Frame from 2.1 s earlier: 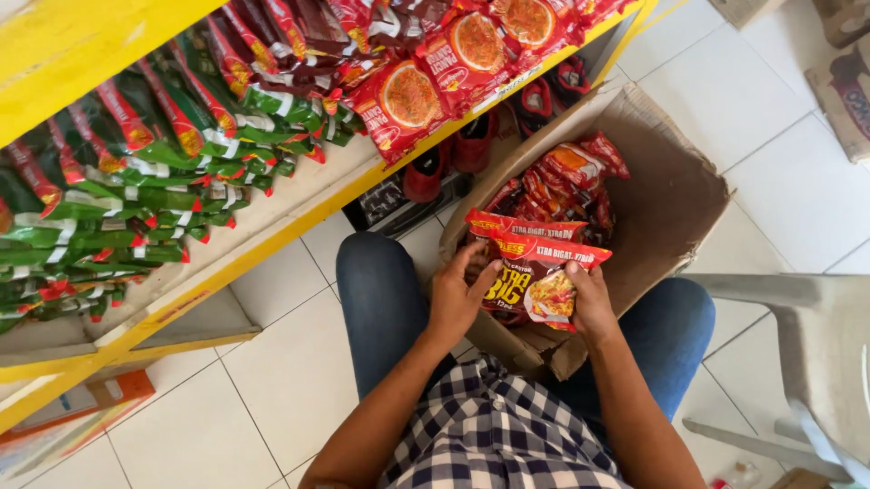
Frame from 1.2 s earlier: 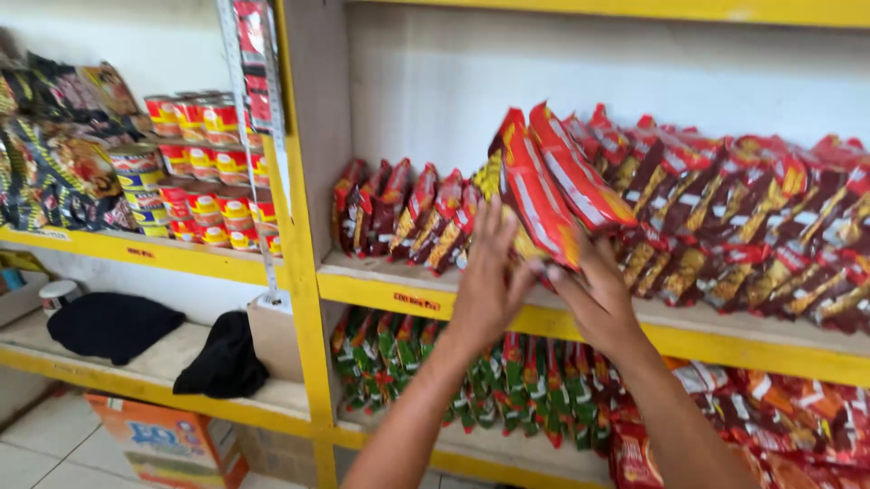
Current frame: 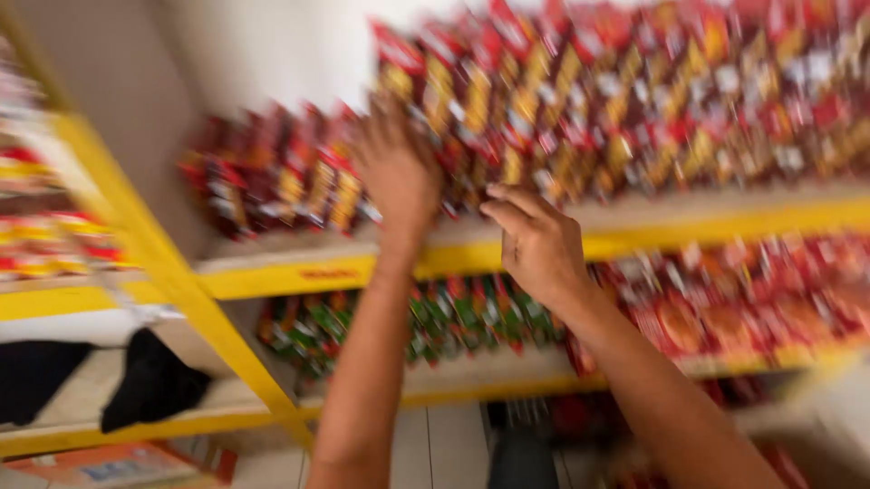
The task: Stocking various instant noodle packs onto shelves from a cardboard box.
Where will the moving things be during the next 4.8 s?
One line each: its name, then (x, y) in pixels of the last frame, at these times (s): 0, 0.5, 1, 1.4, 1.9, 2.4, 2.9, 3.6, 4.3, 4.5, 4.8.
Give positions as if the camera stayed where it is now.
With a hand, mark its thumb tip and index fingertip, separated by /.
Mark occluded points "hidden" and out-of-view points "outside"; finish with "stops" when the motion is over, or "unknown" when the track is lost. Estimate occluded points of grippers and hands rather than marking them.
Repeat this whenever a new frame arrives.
left hand: (423, 131)/(393, 96) outside outside outside outside outside outside outside outside outside outside
right hand: (519, 223)/(496, 204) outside outside outside outside outside outside outside outside outside outside

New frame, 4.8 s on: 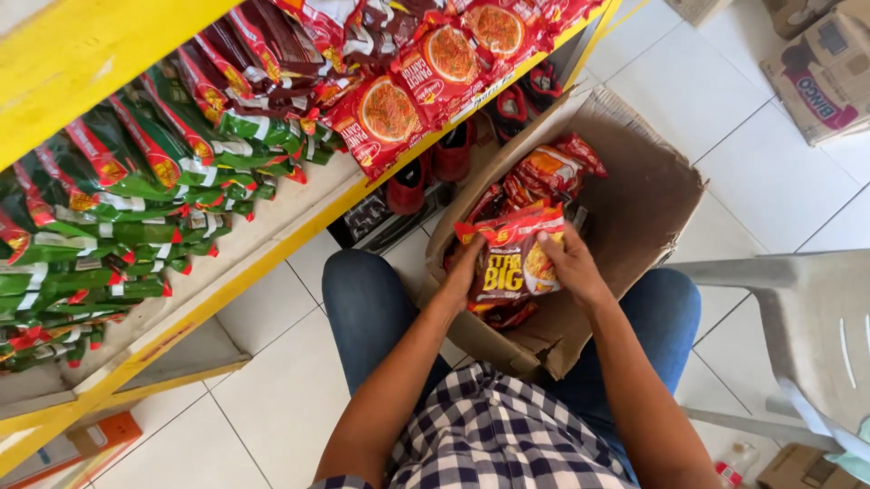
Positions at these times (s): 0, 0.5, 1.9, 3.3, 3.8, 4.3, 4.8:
left hand: (482, 237)/(494, 231) (454, 235)/(476, 238) unknown

